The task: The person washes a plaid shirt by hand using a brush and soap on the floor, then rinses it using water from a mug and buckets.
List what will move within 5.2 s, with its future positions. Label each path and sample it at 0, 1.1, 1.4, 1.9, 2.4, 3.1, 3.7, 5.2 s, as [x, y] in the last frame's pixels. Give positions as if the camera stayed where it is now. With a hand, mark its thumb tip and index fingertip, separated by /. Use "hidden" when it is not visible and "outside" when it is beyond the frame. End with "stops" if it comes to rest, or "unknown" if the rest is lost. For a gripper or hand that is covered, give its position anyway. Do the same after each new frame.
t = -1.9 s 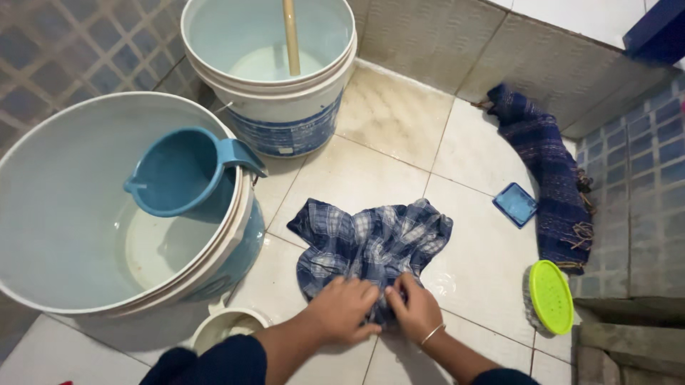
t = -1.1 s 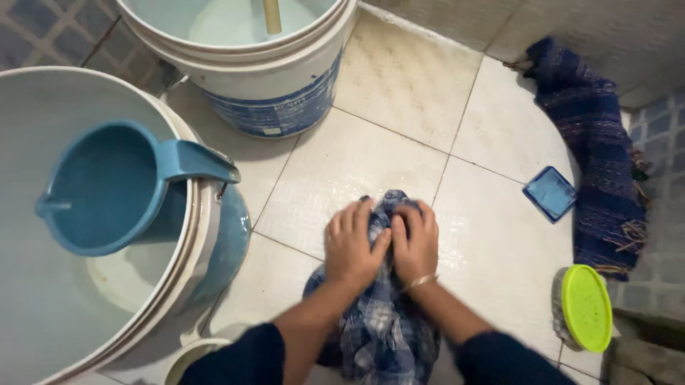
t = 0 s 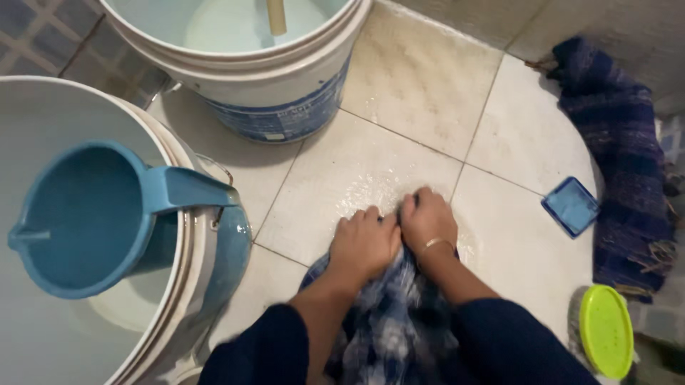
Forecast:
blue and white plaid shirt: [387, 305] [387, 279] [386, 271] [393, 281] [405, 310] [406, 265] [414, 266] [371, 353]
left hand: [397, 231]/[388, 222] [397, 226]/[389, 212] [398, 216]/[388, 205] [402, 215]/[390, 204] [332, 238]/[318, 214] [323, 295]/[284, 273] [285, 275]/[286, 265] [269, 288]/[284, 278]
right hand: [408, 193]/[415, 197] [404, 210]/[408, 206] [408, 189]/[413, 193] [406, 194]/[425, 187] [511, 236]/[539, 215] [450, 317]/[489, 328] [556, 306]/[569, 318] outside/[270, 355]

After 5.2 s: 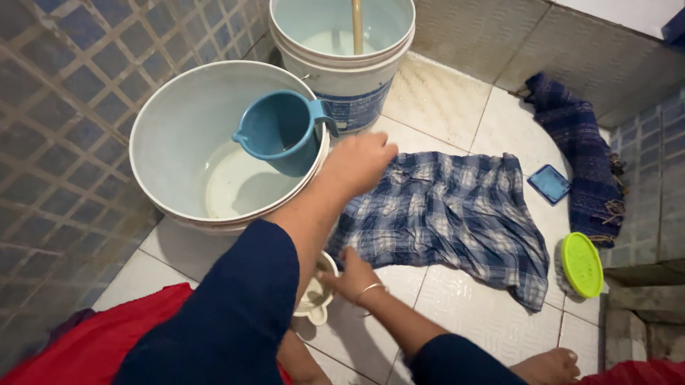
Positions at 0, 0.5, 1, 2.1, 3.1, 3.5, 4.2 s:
cream plastic mug: [315, 287] [404, 169] [406, 50] [340, 7] outside [452, 1] [447, 165]
left hand: [377, 159]/[385, 155] [388, 157]/[381, 130] [376, 59]/[372, 58] [344, 30]/[354, 49] [322, 7]/[313, 11] outside/[378, 21] [427, 157]/[414, 178]
right hand: [321, 275]/[344, 260] [424, 174]/[430, 171] [428, 59]/[441, 63] [374, 10]/outside outside [481, 9]/[484, 6] [474, 161]/[477, 158]

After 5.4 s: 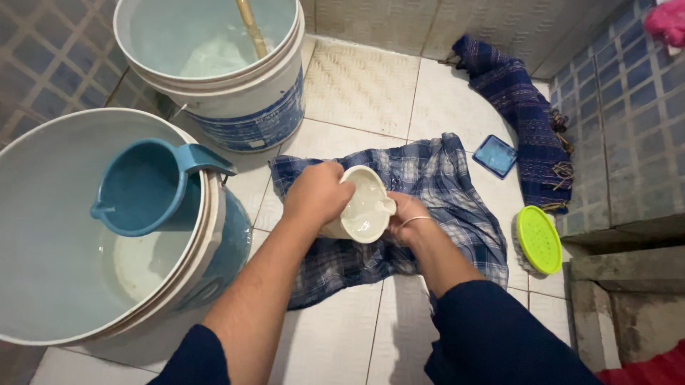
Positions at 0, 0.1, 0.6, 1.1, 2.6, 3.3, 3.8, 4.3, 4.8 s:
cream plastic mug: [358, 205] [357, 203] [348, 185] [332, 181] [368, 207] [343, 215] [295, 176] [307, 157] [245, 15]
left hand: [347, 182]/[339, 182] [347, 183]/[340, 182] [326, 166]/[321, 176] [303, 168]/[310, 172] [308, 196]/[321, 198] [327, 174]/[337, 181] [332, 190]/[314, 186] [330, 177]/[316, 174] [251, 122]/[248, 126]
right hand: [383, 192]/[377, 195] [386, 190]/[377, 193] [397, 158]/[397, 175] [335, 205]/[338, 197] [395, 179]/[389, 187] [359, 176]/[356, 183] [358, 183]/[362, 186] [339, 151]/[342, 172] [267, 63]/[288, 62]

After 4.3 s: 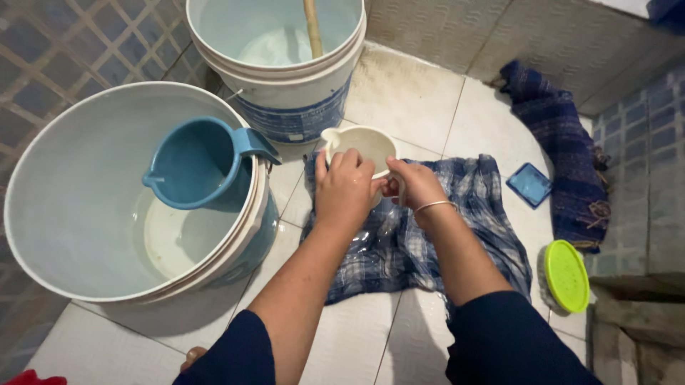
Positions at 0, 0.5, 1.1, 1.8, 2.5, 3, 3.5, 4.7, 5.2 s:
blue and white plaid shirt: [407, 230] [407, 230] [407, 230] [407, 230] [405, 223] [401, 263] [404, 265] [369, 263] [364, 254]
cream plastic mug: [362, 158] [338, 13] [286, 4] [276, 8] [438, 145] [420, 224] [437, 208] [418, 199] [424, 204]
left hand: [384, 182]/[370, 176] [313, 116]/[305, 120] [294, 124]/[309, 133] [300, 124]/[302, 135] [329, 246]/[301, 222] [350, 277]/[354, 261] [373, 249]/[361, 211] [336, 199]/[332, 181] [375, 216]/[372, 189]
right hand: [391, 158]/[391, 179] [350, 62]/[366, 64] [279, 43]/[291, 41] outside/[299, 17] [482, 133]/[478, 143] [448, 204]/[451, 219] [462, 189]/[465, 205] [440, 188]/[448, 209] [429, 193]/[442, 201]

